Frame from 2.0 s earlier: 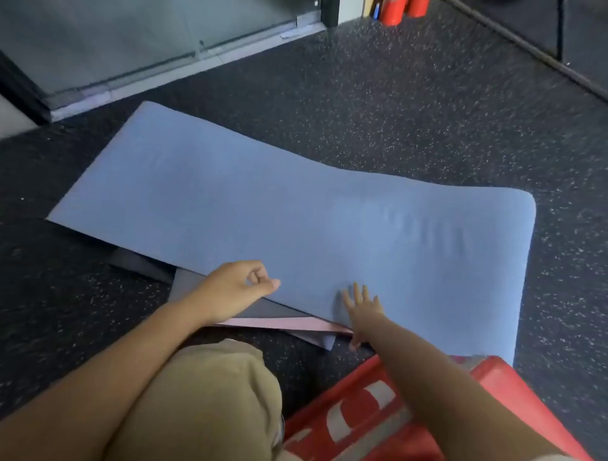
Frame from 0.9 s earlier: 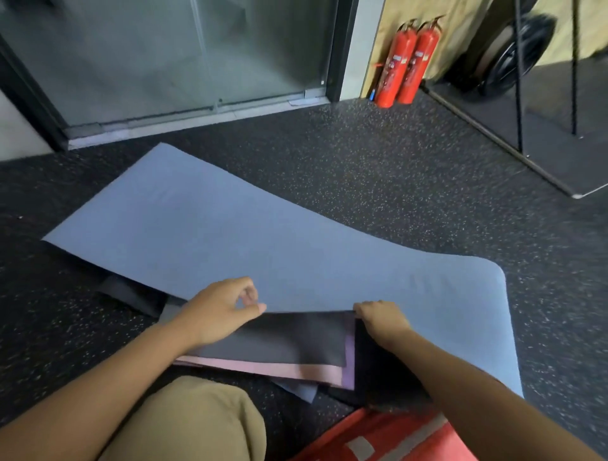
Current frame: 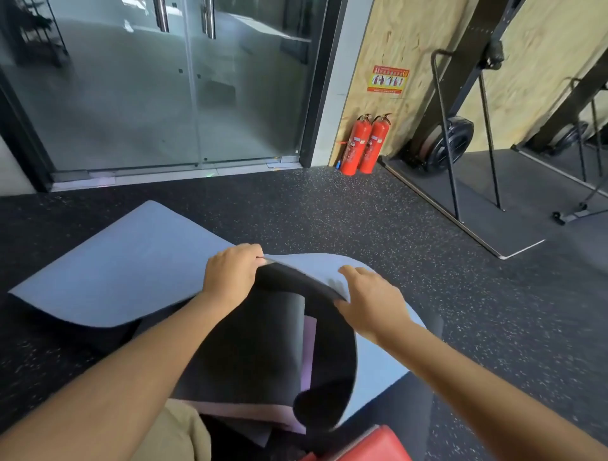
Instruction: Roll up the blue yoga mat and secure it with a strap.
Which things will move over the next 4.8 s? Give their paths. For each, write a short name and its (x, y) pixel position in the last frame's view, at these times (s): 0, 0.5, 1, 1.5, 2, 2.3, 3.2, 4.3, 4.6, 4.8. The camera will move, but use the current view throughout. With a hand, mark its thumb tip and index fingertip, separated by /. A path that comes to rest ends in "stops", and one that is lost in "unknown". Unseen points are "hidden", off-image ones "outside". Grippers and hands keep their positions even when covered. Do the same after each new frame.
blue yoga mat with gray underside: (285, 266) (281, 294) (215, 290) (130, 248) (59, 224) outside outside outside outside outside
left hand: (260, 253)/(256, 259) (255, 263)/(249, 257) (202, 336)/(196, 330) outside outside unknown
right hand: (340, 292)/(342, 275) (353, 272)/(360, 278) (250, 207)/(269, 222) (123, 308)/(151, 249) (127, 264)/(74, 170) (44, 188)/outside unknown

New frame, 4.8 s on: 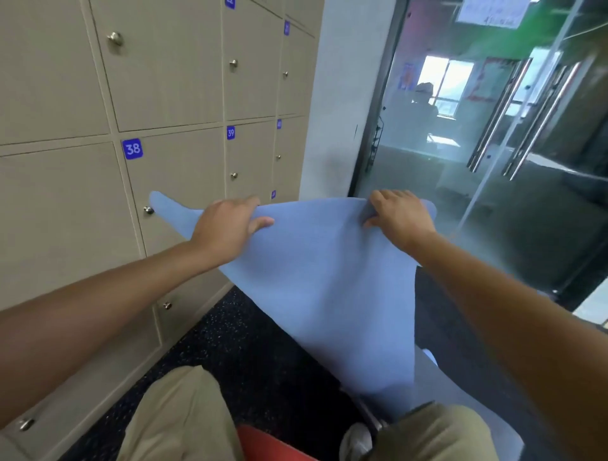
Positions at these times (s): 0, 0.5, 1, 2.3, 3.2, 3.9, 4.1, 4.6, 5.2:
blue yoga mat with gray underside: (333, 276) (396, 297) (351, 385) outside (357, 451) (355, 433) (353, 421) (347, 420) (344, 418)
left hand: (271, 217)/(247, 217) (325, 255)/(300, 257) (305, 400)/(273, 395) outside outside outside outside outside/(256, 450) outside
right hand: (371, 218)/(379, 208) (475, 255)/(489, 256) (463, 442)/(455, 381) outside outside outside outside outside outside

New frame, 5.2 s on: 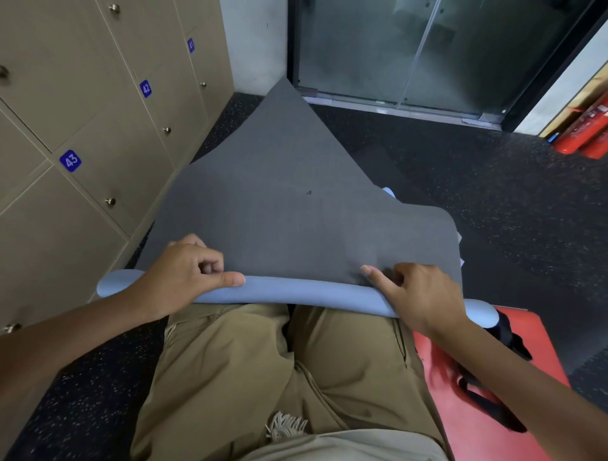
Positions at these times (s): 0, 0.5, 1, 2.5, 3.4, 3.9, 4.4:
blue yoga mat with gray underside: (299, 228) (295, 227) (299, 233) (302, 204) (306, 186) (300, 177) (305, 175)
left hand: (248, 284)/(207, 286) (246, 277)/(237, 280) (251, 296)/(239, 279) (261, 228)/(242, 240) (275, 221)/(257, 227) (274, 190)/(273, 193) (279, 196)/(273, 195)
right hand: (368, 269)/(406, 298) (367, 296)/(380, 283) (369, 292)/(381, 280) (361, 259)/(377, 240) (359, 211)/(361, 213) (345, 200)/(352, 205) (343, 193)/(355, 188)

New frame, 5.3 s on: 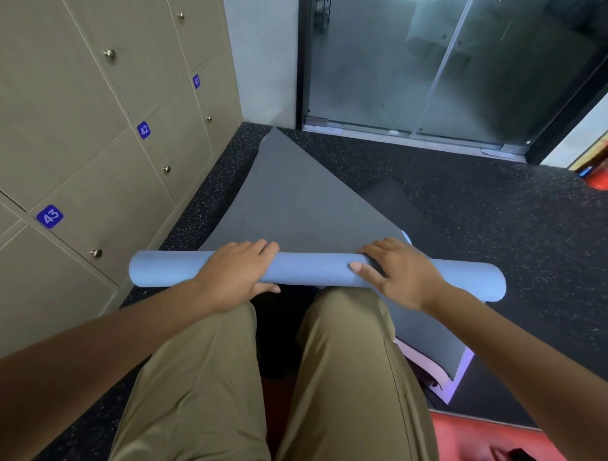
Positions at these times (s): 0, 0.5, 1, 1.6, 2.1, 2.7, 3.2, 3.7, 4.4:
blue yoga mat with gray underside: (309, 252) (312, 246) (313, 249) (327, 155) outside (209, 355) outside outside outside
left hand: (281, 290)/(267, 258) (290, 272)/(271, 263) (296, 271)/(278, 249) (293, 152)/(265, 128) outside unknown
right hand: (352, 267)/(357, 260) (343, 261)/(369, 258) (346, 252)/(366, 255) (368, 173)/(379, 127) outside (421, 314)/(495, 199) outside outside outside

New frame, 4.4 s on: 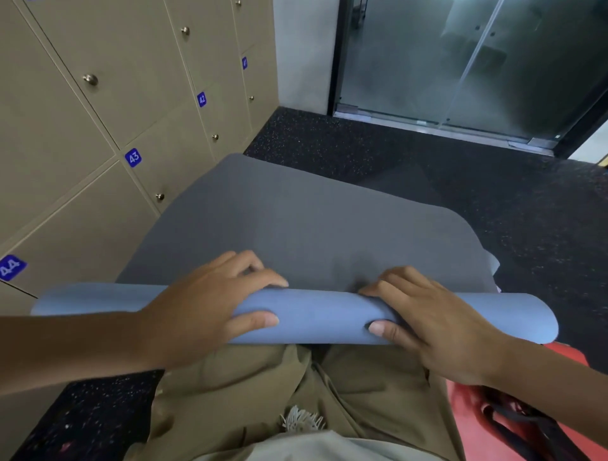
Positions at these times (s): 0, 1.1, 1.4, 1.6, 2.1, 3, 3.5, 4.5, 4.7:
blue yoga mat with gray underside: (313, 295) (319, 249) (317, 242) (317, 235) (320, 221) (319, 202) (312, 192) (313, 183) (313, 183)
left hand: (276, 318)/(287, 291) (286, 255)/(296, 246) (292, 276)/(292, 240) (292, 260)/(297, 235) (292, 225)/(300, 218) (302, 213)/(297, 212) (299, 220)/(293, 185) (301, 211)/(288, 167) (296, 212)/(287, 176)
right hand: (370, 322)/(361, 302) (357, 275)/(350, 247) (356, 256)/(343, 235) (350, 241)/(349, 224) (348, 233)/(350, 221) (344, 222)/(354, 195) (340, 185)/(345, 195) (343, 180)/(344, 180) (339, 173)/(344, 182)

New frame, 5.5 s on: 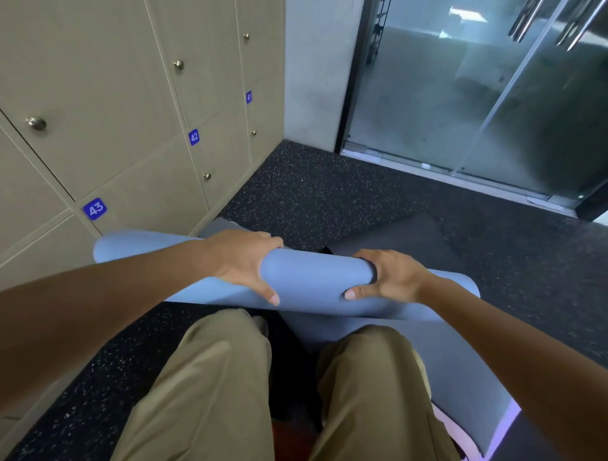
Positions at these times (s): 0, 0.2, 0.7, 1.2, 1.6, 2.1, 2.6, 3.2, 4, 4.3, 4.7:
blue yoga mat with gray underside: (309, 280) (311, 257) (292, 196) (201, 80) hidden hidden outside outside outside outside outside
left hand: (278, 304)/(276, 262) (277, 277)/(278, 229) (252, 163)/(237, 114) outside unknown
right hand: (344, 295)/(351, 270) (345, 261)/(352, 240) (356, 206)/(355, 114) outside unknown

